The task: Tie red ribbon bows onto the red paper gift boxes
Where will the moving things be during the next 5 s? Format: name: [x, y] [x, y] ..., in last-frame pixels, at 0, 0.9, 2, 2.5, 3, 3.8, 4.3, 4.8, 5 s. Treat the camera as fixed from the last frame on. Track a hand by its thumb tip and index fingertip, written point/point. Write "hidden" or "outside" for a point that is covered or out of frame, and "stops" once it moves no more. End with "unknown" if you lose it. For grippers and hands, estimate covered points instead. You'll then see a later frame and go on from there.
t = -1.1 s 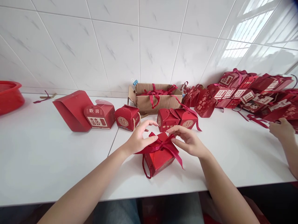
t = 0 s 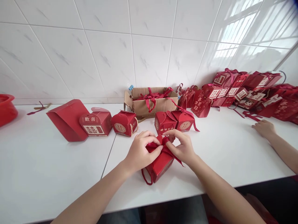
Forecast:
left hand: [161, 146]/[161, 147] [160, 147]/[159, 149] [148, 145]/[148, 144] [155, 146]/[153, 147] [155, 144]/[154, 142] [156, 142]/[150, 148] [158, 141]/[149, 148] [157, 141]/[148, 147] [156, 141]/[147, 146]
right hand: [168, 140]/[165, 137] [174, 140]/[167, 142] [170, 142]/[164, 135] [170, 148]/[164, 140] [167, 148]/[163, 145] [167, 144]/[163, 149] [165, 145]/[160, 150] [165, 147]/[164, 155] [165, 148]/[162, 154]

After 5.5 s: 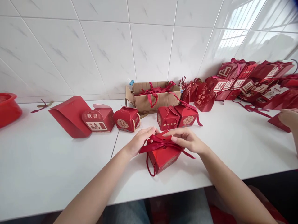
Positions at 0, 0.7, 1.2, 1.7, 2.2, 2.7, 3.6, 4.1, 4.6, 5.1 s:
red hexagonal gift box with ribbon bow: [163, 154] [165, 153] [165, 154] [166, 154] [165, 156] [165, 157] [170, 155] [170, 157] [172, 158] [172, 156]
left hand: [157, 128]/[159, 139] [157, 133]/[156, 139] [158, 132]/[158, 137] [159, 134]/[156, 141] [159, 133]/[161, 137] [161, 136]/[150, 142] [169, 141]/[168, 144] [169, 145]/[167, 147] [171, 146]/[170, 148] [171, 144]/[167, 132]
right hand: [171, 139]/[163, 138] [173, 135]/[167, 132] [169, 137]/[162, 137] [172, 132]/[166, 128] [166, 145]/[165, 144] [166, 146]/[168, 150] [174, 131]/[170, 128] [174, 132]/[178, 131] [175, 129]/[184, 126] [177, 125]/[179, 127]

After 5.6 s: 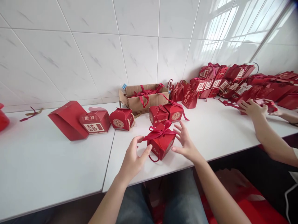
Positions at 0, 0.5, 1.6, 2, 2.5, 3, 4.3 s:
red hexagonal gift box with ribbon bow: [161, 142] [161, 140] [161, 140] [162, 140] [179, 135] [208, 113] [209, 111]
plain red folded paper gift box: [69, 121] [69, 121] [69, 121] [69, 121] [69, 121] [69, 121] [26, 130]
left hand: [150, 145]/[145, 137] [163, 150]/[163, 162] [164, 150]/[165, 160] [150, 166]/[140, 177] unknown
right hand: [170, 146]/[180, 121] [158, 152]/[178, 130] [170, 153]/[166, 154] [162, 151]/[180, 132] [179, 143]/[187, 130] [198, 119]/[215, 110] [179, 110]/[188, 100]

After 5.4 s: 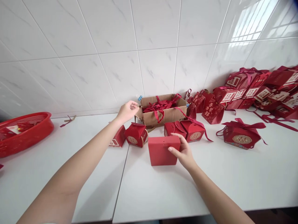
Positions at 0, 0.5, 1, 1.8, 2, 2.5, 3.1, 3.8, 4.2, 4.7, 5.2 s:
short dark red ribbon strip: hidden hidden hidden hidden [145, 116] [159, 118] [148, 157] [152, 166] [155, 169] [169, 151] [165, 158]
left hand: [139, 109]/[138, 106] [148, 121]/[152, 123] [144, 131]/[152, 129] [151, 134]/[153, 125] [151, 132]/[152, 122] [144, 113]/[147, 105] [143, 154]/[152, 151] [150, 162]/[153, 163] [150, 165]/[152, 167] [155, 147]/[150, 131] [153, 154]/[150, 156]
right hand: [169, 148]/[171, 136] [165, 150]/[169, 147] [181, 112]/[178, 103] [146, 123]/[145, 122] [146, 116]/[144, 116] [163, 120]/[153, 126] [151, 156]/[148, 155] [156, 166]/[152, 165] [156, 168]/[151, 169] [176, 158]/[172, 161] [174, 163]/[167, 166]

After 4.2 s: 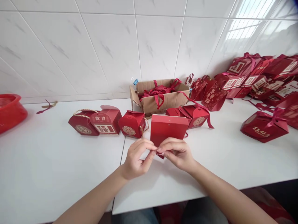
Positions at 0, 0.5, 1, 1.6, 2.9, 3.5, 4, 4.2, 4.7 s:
plain red folded paper gift box: [169, 129] [169, 129] [166, 140] [168, 150] [170, 153] [170, 153] [172, 154] [172, 154] [174, 142]
short dark red ribbon strip: [160, 153] [179, 132] [174, 140] [175, 147] [171, 147] [171, 149] [173, 150] [173, 149] [164, 137]
left hand: [154, 150]/[157, 151] [158, 130]/[152, 112] [159, 137]/[154, 139] [162, 140]/[163, 136] [161, 144]/[165, 139] [162, 145]/[165, 139] [163, 148]/[168, 142] [164, 151]/[160, 138] [167, 139]/[165, 142]
right hand: [162, 152]/[157, 153] [185, 140]/[183, 143] [184, 145]/[178, 149] [179, 145]/[176, 150] [176, 144]/[180, 142] [177, 145]/[177, 147] [178, 145]/[183, 138] [179, 144]/[183, 144] [184, 138]/[191, 138]

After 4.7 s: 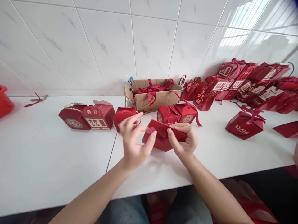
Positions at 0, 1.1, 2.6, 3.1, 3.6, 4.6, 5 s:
plain red folded paper gift box: [162, 136] [158, 142] [162, 145] [159, 137] [158, 134] stops
short dark red ribbon strip: [151, 130] [146, 124] [155, 146] [149, 144] [148, 143] [150, 147] [150, 146]
left hand: [154, 132]/[151, 134] [136, 114]/[144, 104] [155, 143]/[164, 143] [155, 144]/[156, 142] [156, 140]/[156, 141] [155, 145]/[158, 134] [154, 144]/[162, 134]
right hand: [169, 131]/[174, 131] [162, 146]/[167, 145] [163, 146]/[167, 144] [161, 144]/[164, 147] [160, 142]/[158, 138] [162, 147]/[156, 141] [162, 146]/[159, 139]

